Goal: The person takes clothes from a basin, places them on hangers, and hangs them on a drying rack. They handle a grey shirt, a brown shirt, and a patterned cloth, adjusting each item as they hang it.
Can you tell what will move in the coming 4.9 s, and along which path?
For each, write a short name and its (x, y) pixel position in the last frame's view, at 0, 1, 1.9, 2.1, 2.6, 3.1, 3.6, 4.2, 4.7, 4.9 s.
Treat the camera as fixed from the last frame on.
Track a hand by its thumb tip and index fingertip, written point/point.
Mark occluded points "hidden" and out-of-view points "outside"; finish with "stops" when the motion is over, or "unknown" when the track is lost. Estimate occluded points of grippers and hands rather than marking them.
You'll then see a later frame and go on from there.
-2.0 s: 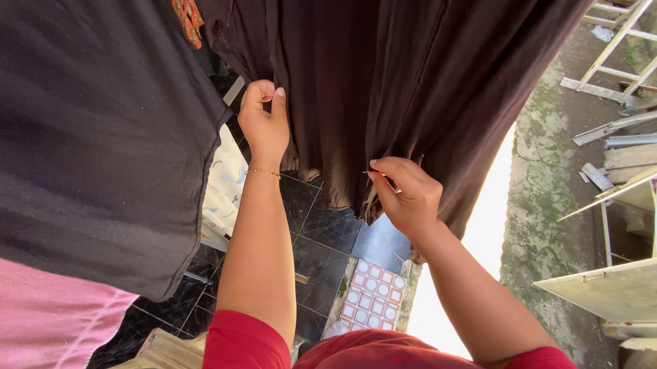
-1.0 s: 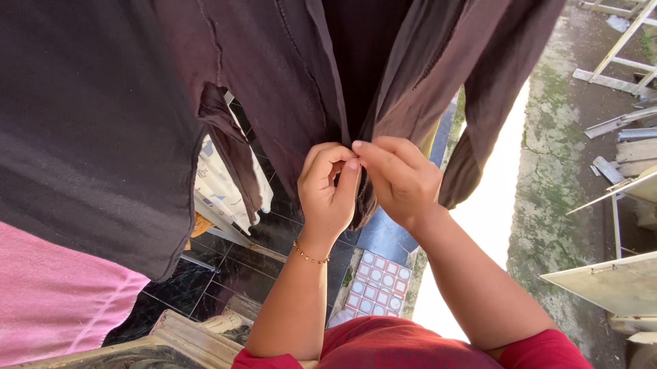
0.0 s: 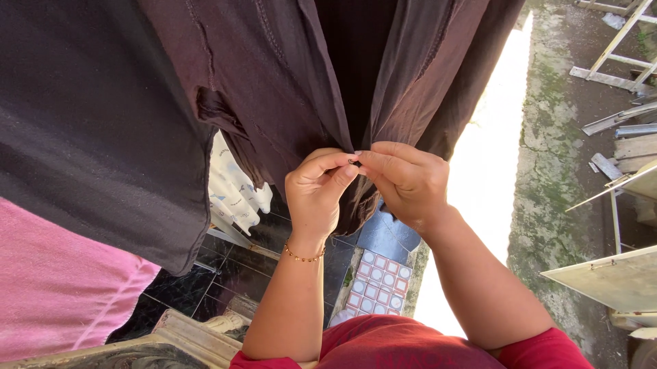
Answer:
dark brown shirt: (339, 82) (332, 83) (334, 81) (337, 79) (334, 82) (330, 81) (334, 82) (349, 84) (371, 69) (345, 74)
small safety pin: (354, 161) (338, 155) (337, 154) (338, 156) (336, 155) (337, 152) (337, 150) (426, 99) (412, 108) (420, 84)
left hand: (356, 165)/(352, 157) (334, 162)/(324, 149) (334, 163)/(335, 155) (335, 164)/(335, 154) (335, 163)/(344, 156) (338, 162)/(334, 150) (347, 158)/(339, 150) (244, 132)/(210, 119) (287, 159)/(276, 155) (242, 160)/(246, 161)
right hand: (364, 162)/(355, 156) (349, 155)/(347, 158) (357, 148)/(356, 156) (357, 149)/(356, 156) (354, 146)/(355, 157) (342, 149)/(338, 152) (346, 148)/(346, 151) (435, 102)/(438, 104) (432, 106)/(435, 100) (425, 97)/(429, 90)

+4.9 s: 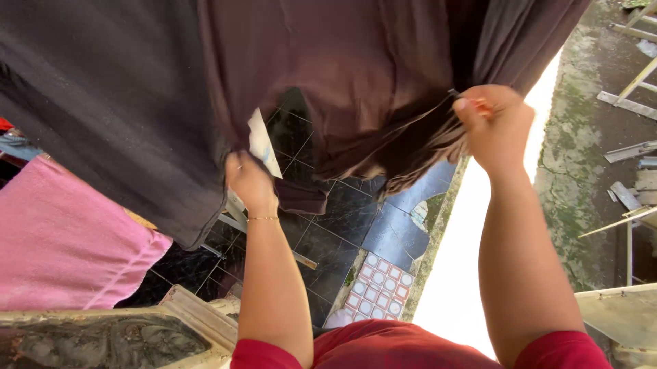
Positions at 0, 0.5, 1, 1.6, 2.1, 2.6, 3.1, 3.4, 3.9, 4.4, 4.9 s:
dark brown shirt: (375, 77) (350, 87) (350, 87) hidden hidden hidden hidden hidden hidden hidden hidden
small safety pin: (453, 92) (335, 76) (335, 76) hidden hidden hidden hidden hidden hidden hidden hidden
left hand: (264, 150)/(268, 152) (287, 205)/(272, 193) outside/(177, 348) outside unknown
right hand: (454, 107)/(459, 100) (323, 210)/(314, 193) outside outside unknown

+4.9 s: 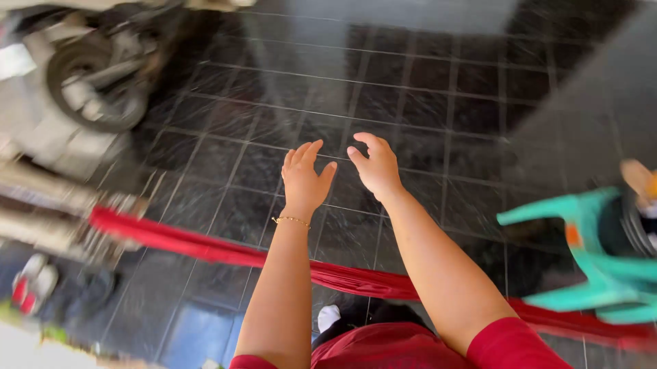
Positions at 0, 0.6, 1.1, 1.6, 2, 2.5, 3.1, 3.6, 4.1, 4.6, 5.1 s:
left hand: (336, 166)/(322, 142) (563, 183)/(563, 164) outside outside outside outside outside outside outside outside outside
right hand: (352, 149)/(357, 137) (583, 185)/(597, 178) outside outside outside outside outside outside outside outside outside

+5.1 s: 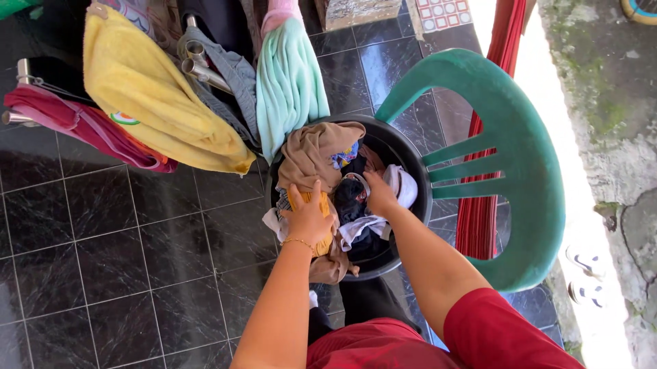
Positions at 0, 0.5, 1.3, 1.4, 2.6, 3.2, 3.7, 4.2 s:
orange patterned cloth: (359, 191) (356, 202) (338, 183) (339, 186) (270, 155) (95, 270) outside outside
white garment: (392, 197) (392, 197) (369, 226) (365, 215) (354, 254) (354, 254) (354, 254) hidden
left hand: (333, 214)/(316, 183) (328, 210)/(308, 178) (326, 197)/(335, 168) (293, 183)/(304, 171) (331, 218)/(315, 165) outside outside outside
right hand: (371, 195)/(364, 172) (373, 208)/(369, 201) (363, 198)/(344, 163) (385, 203)/(362, 162) (415, 166)/(471, 106) (242, 28)/(269, 84) outside outside

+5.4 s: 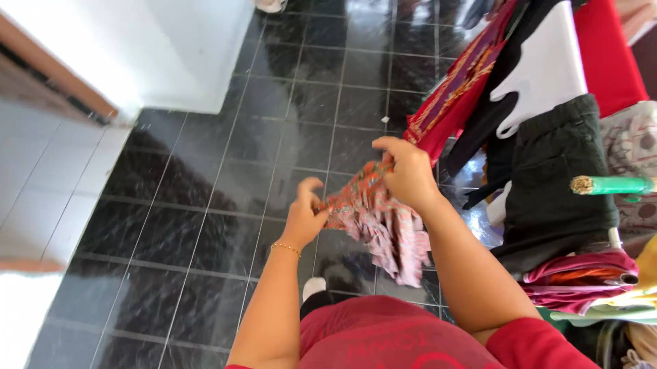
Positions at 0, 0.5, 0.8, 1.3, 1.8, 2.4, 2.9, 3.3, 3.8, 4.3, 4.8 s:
orange patterned cloth: (380, 217) (368, 216) (350, 61) (337, 199) (301, 32) (312, 107) (328, 6) outside outside outside outside
left hand: (330, 211)/(320, 190) (332, 187)/(329, 192) outside (284, 109)/(288, 114) (278, 96)/(275, 83) (272, 19)/(280, 14) outside outside outside outside outside
right hand: (390, 170)/(375, 150) (415, 205)/(416, 208) (402, 58)/(399, 47) (388, 126)/(383, 132) (390, 101)/(391, 92) (421, 69)/(407, 67) (413, 7)/(410, 5) outside outside outside outside

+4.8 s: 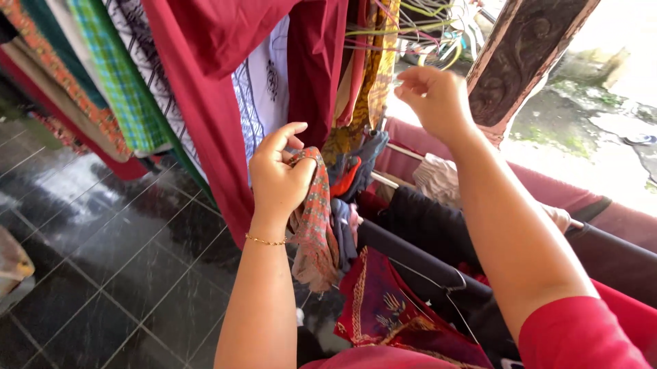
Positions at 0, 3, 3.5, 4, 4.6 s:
orange patterned cloth: (316, 225) (300, 152) (315, 168) (366, 225) (381, 254)
bunch of wire hangers: (416, 36) (361, 14) (476, 91) outside (583, 286)
left hand: (308, 158)/(306, 127) (313, 99)/(291, 60) (336, 115)/(327, 49) (396, 165)/(429, 121) (424, 209)/(446, 194)
right hand: (398, 91)/(398, 76) outside (627, 18)/(611, 22) outside (630, 256)/(623, 249)

